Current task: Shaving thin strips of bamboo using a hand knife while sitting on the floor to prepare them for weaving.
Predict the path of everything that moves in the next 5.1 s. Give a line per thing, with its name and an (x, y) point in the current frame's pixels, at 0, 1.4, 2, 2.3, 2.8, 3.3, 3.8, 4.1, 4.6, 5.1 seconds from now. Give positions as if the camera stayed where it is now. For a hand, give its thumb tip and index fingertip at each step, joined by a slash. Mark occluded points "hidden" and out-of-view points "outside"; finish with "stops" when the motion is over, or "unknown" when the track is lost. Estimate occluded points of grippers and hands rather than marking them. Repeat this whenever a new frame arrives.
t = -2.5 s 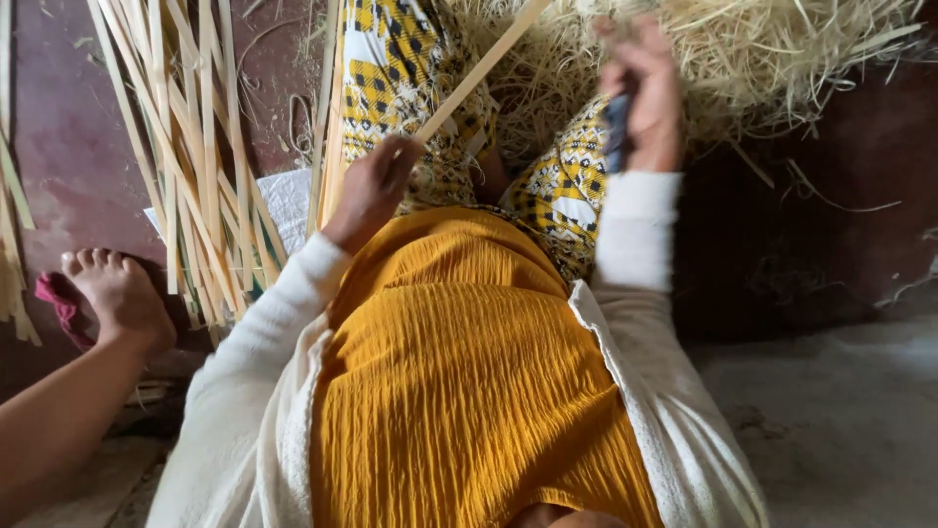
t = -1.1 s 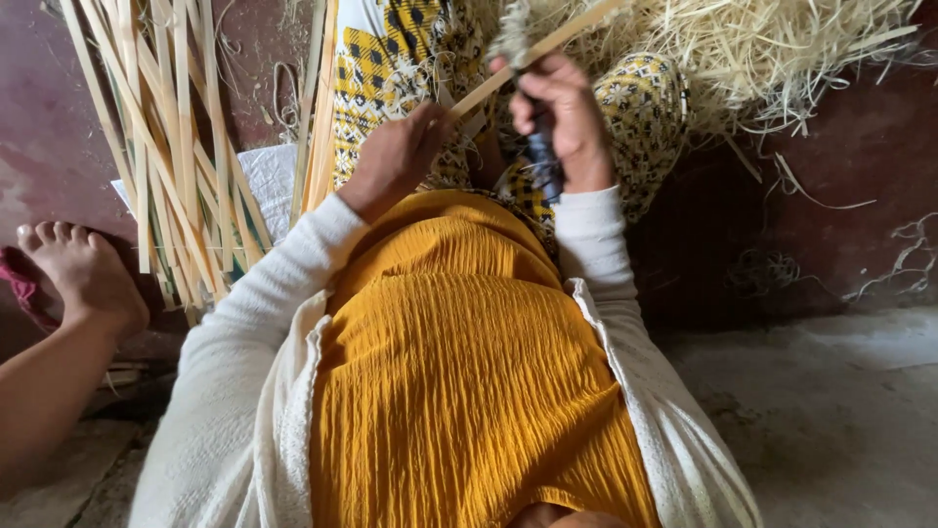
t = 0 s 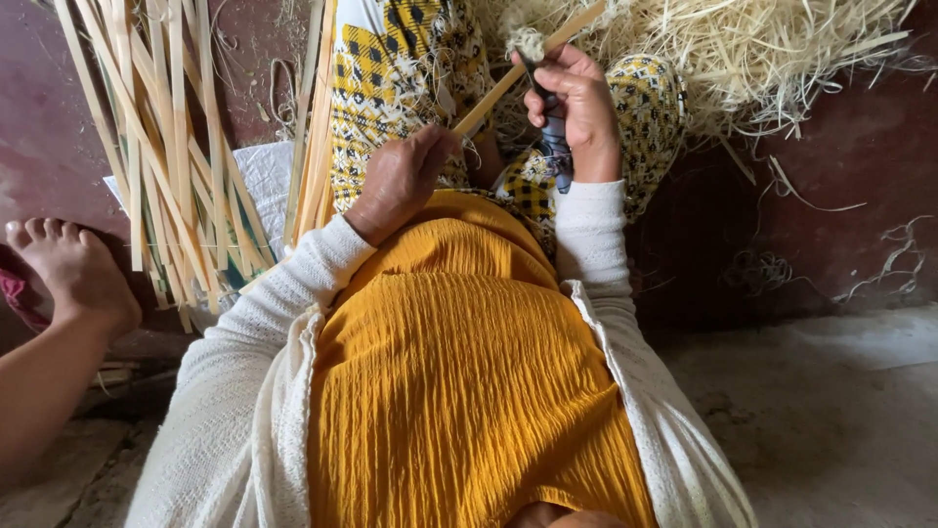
small knife with dark wrapped handle: (553, 126) (567, 134) (542, 137) (516, 161) (557, 134) (649, 106) (523, 147) (550, 135) (582, 116) (599, 113)
thin bamboo strip: (472, 119) (481, 105) (471, 110) (463, 105) (453, 137) (430, 151) (489, 79) (492, 95) (477, 127) (449, 159)
left hand: (450, 144)/(453, 149) (469, 125)/(467, 149) (464, 125)/(460, 142) (465, 124)/(457, 139) (447, 149)/(449, 166) (407, 181)/(415, 183) (476, 98)/(481, 108) (477, 114)/(484, 118) (454, 146)/(463, 152) (427, 180)/(435, 183)
right hand: (536, 74)/(531, 50) (555, 72)/(554, 34) (520, 90)/(514, 59) (494, 112)/(484, 85) (543, 80)/(541, 56) (665, 33)/(669, 18) (502, 101)/(491, 73) (532, 80)/(526, 59) (574, 58)/(575, 41) (601, 50)/(602, 31)

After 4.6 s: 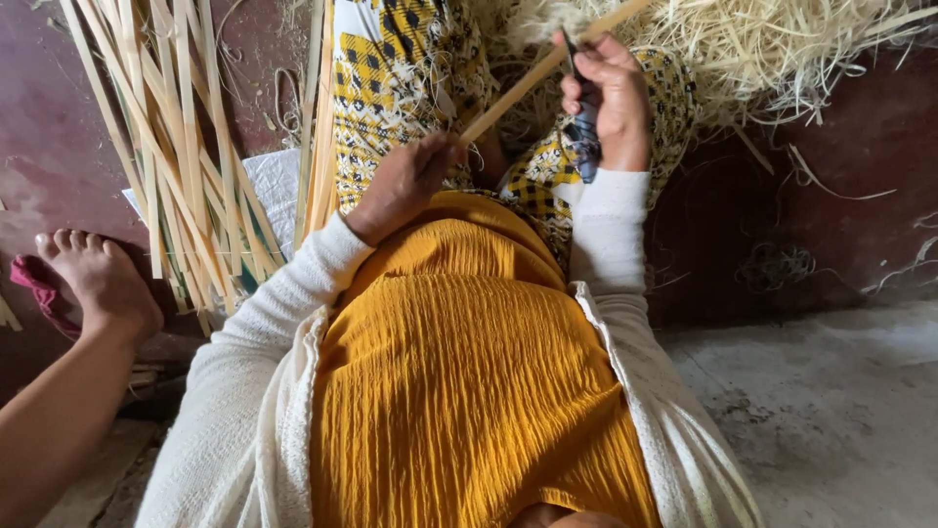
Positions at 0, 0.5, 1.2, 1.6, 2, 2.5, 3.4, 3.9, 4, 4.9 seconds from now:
small knife with dark wrapped handle: (583, 114) (601, 111) (577, 113) (533, 143) (559, 134) (581, 120) (611, 99) (621, 123) (592, 132) (534, 117)
thin bamboo strip: (476, 129) (449, 162) (481, 93) (487, 73) (493, 82) (482, 108) (458, 158) (438, 133) (452, 147) (206, 169)
left hand: (454, 150)/(463, 154) (427, 184)/(436, 186) (462, 111)/(470, 123) (474, 91)/(478, 109) (475, 105)/(480, 122) (463, 131)/(466, 146) (419, 195)/(424, 203) (403, 174)/(418, 177) (425, 174)/(438, 173) (207, 141)/(210, 128)
right hand: (573, 56)/(574, 39) (602, 47)/(602, 27) (567, 52)/(568, 29) (508, 96)/(505, 82) (542, 77)/(545, 56) (575, 59)/(583, 41) (627, 31)/(633, 15) (636, 57)/(646, 46) (599, 68)/(603, 54) (529, 54)/(527, 35)

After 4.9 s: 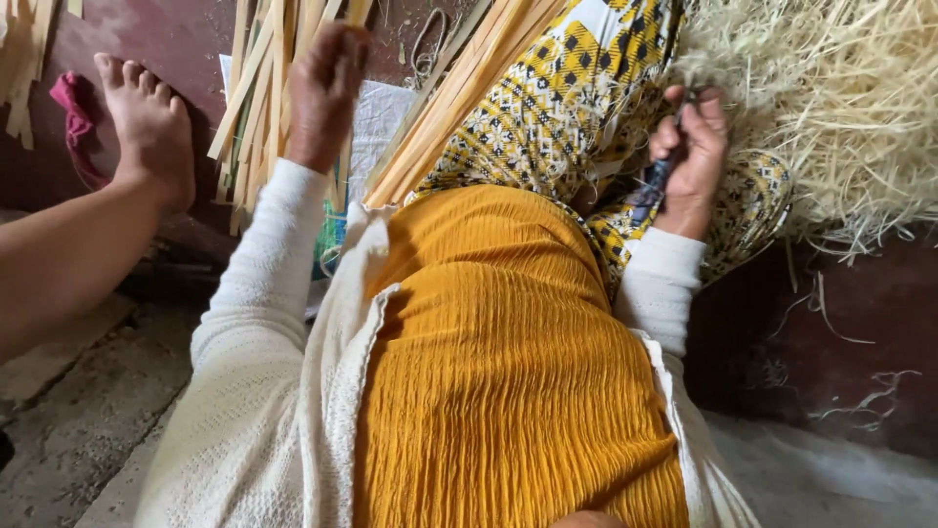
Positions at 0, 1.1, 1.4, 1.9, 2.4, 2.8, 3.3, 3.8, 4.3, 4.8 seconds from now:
small knife with dark wrapped handle: (664, 161) (632, 146) (635, 146) (662, 170) (675, 171) (673, 177) (708, 180) (733, 182) (696, 194) (667, 176)
thin bamboo strip: (349, 73) (355, 45) (355, 45) (355, 45) (355, 45) hidden hidden hidden hidden hidden
thin bamboo strip: hidden (464, 38) (452, 32) (558, 18) (639, 89) (669, 94) (641, 125) (593, 150) (644, 76) (670, 88)
left hand: (358, 46)/(369, 35) (453, 57)/(459, 54) (450, 40)/(455, 29) (550, 45)/(559, 14) (625, 103)/(623, 101) (656, 115)/(654, 115) (616, 142)/(613, 151) (573, 161)/(573, 162) (621, 98)/(623, 103) (655, 102)/(648, 113)
right hand: (691, 103)/(700, 86) (658, 85)/(665, 66) (657, 84)/(666, 63) (684, 107)/(703, 79) (690, 113)/(695, 87) (681, 122)/(690, 103) (731, 122)/(747, 99) (774, 123)/(792, 102) (724, 117)/(758, 66) (675, 116)/(686, 94)

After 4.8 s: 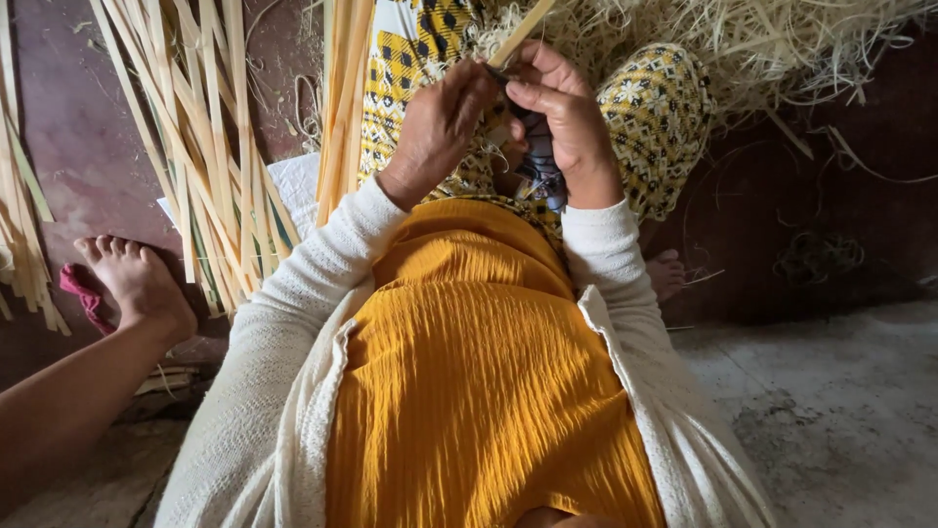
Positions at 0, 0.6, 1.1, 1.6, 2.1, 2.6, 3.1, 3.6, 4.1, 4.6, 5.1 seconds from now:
small knife with dark wrapped handle: (536, 141) (568, 127) (614, 115) (571, 145) (553, 136) (587, 120) (691, 102) (546, 144) (559, 133) (587, 124) (613, 116)
thin bamboo strip: (492, 65) (494, 90) (472, 138) (476, 74) (488, 98) (468, 129) (429, 128) (489, 82) (463, 118) (458, 139) (456, 150)
left hand: (485, 84)/(490, 94) (483, 114)/(491, 116) (459, 155)/(467, 157) (461, 100)/(468, 101) (479, 111)/(479, 116) (460, 146)/(464, 145) (416, 165)/(421, 154) (486, 96)/(498, 99) (479, 118)/(478, 128) (472, 139)/(470, 150) (457, 159)/(456, 167)
right hand: (511, 86)/(508, 63) (550, 68)/(551, 51) (624, 36)/(628, 15) (553, 76)/(548, 25) (530, 85)/(518, 56) (571, 55)/(568, 34) (727, 30)/(740, 5) (525, 94)/(519, 38) (539, 83)/(534, 58) (570, 68)/(567, 42) (606, 51)/(608, 34)

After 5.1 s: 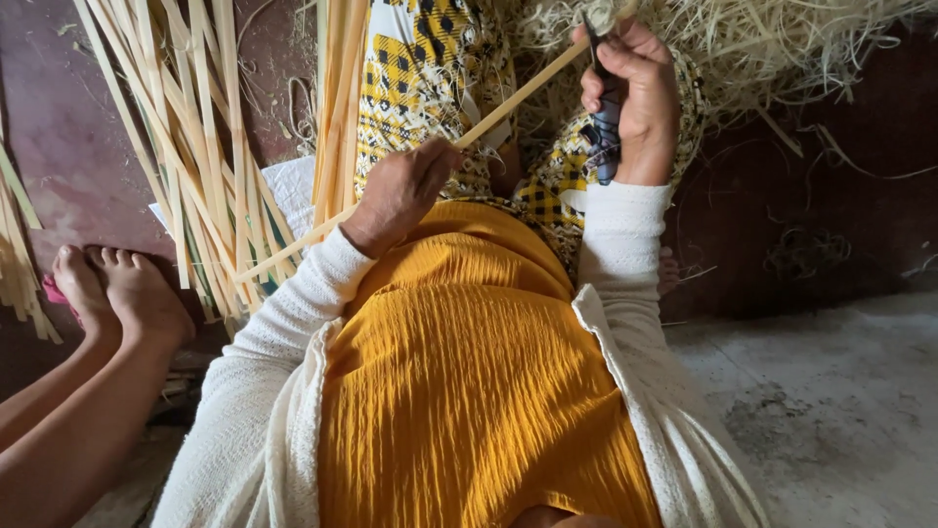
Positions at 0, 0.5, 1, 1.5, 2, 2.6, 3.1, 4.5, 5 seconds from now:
small knife with dark wrapped handle: (607, 111) (616, 116) (544, 135) (569, 122) (596, 109) (661, 100) (532, 137) (577, 133) (527, 150)
thin bamboo strip: (451, 148) (447, 99) (500, 56) (502, 85) (500, 114) (463, 147) (479, 78) (466, 100) (470, 109)
left hand: (453, 157)/(452, 165) (436, 123)/(445, 126) (493, 80)/(495, 78) (494, 109)/(497, 105) (493, 131)/(496, 131) (449, 167)/(454, 167) (469, 100)/(473, 101) (437, 113)/(460, 144) (446, 121)/(464, 149)
right hand: (599, 47)/(601, 30) (630, 33)/outside (522, 79)/(520, 62) (553, 68)/(552, 44) (584, 46)/(591, 31) (685, 23)/(692, 3) (509, 91)/(505, 61) (564, 62)/(563, 12) (499, 95)/(491, 67)

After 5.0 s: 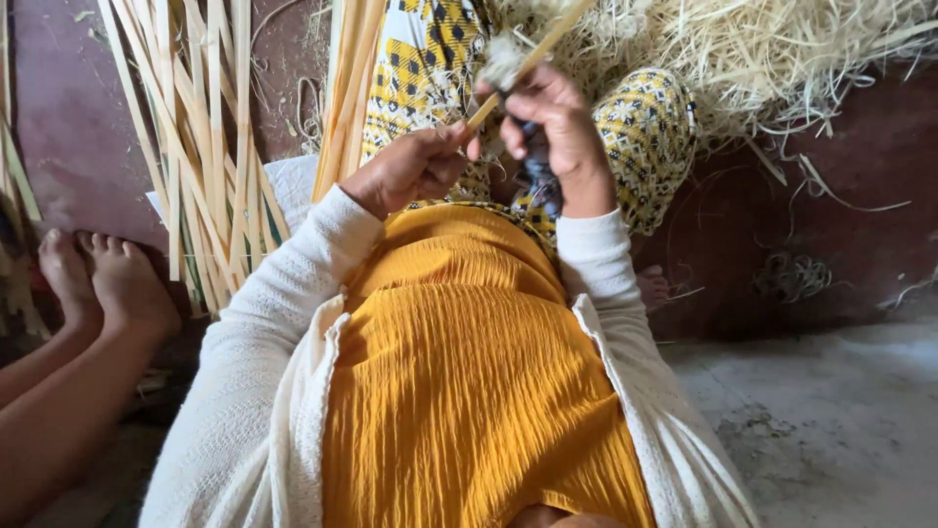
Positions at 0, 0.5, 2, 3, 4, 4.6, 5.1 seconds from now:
small knife with dark wrapped handle: (535, 158) (545, 145) (574, 154) (622, 126) (576, 142) (631, 128) (550, 151)
thin bamboo strip: (481, 116) (473, 123) (482, 109) (491, 155) (512, 110) (394, 82) (413, 125)
left hand: (457, 125)/(473, 154) (444, 139)/(459, 169) (452, 127)/(469, 156) (456, 174)/(466, 201) (482, 126)/(493, 159) (375, 105)/(386, 101) (448, 61)/(445, 22)
right hand: (511, 104)/(506, 76) (520, 96)/(514, 60) (567, 81)/(570, 38) (636, 55)/(638, 38) (560, 81)/(554, 67) (652, 57)/(655, 25) (535, 87)/(522, 45)

